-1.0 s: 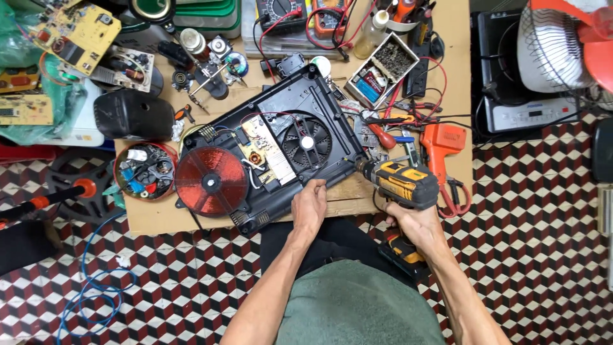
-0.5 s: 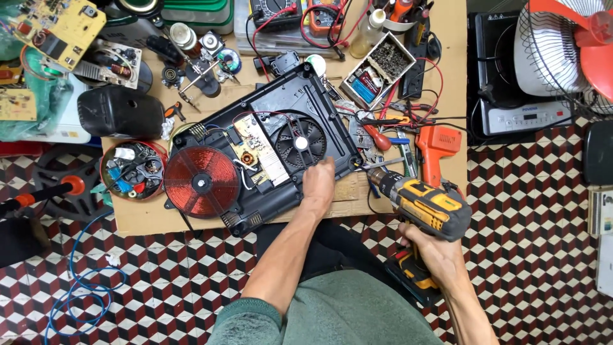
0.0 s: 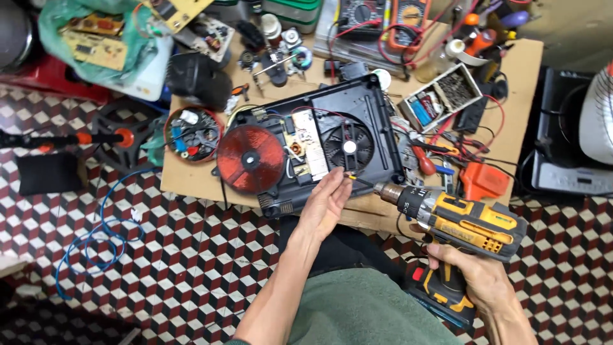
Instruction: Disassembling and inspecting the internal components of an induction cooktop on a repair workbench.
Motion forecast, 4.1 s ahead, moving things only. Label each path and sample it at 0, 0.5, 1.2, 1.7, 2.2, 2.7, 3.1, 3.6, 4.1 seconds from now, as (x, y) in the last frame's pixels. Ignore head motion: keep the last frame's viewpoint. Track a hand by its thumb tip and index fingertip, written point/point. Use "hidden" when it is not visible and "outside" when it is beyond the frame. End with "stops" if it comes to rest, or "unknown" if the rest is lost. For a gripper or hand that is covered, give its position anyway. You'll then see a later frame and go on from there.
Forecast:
yellow and black cordless drill: (460, 230) (437, 219) (436, 225) (428, 224) (418, 215) (397, 208) (402, 209) (413, 210) (411, 209)
left hand: (337, 178)/(340, 172) (307, 180)/(312, 177) (317, 182)/(323, 181) (313, 178)/(320, 180) (312, 173)/(319, 173) (295, 163)/(310, 167) (288, 167)/(287, 158) (299, 163)/(295, 157) (284, 167)/(283, 165)
right hand: (435, 246)/(429, 234) (415, 239)/(409, 227) (416, 244)/(408, 233) (408, 241)/(401, 229) (397, 233)/(386, 219) (389, 213)/(379, 203) (393, 214)/(377, 201) (403, 216)/(390, 201) (400, 213)/(386, 198)

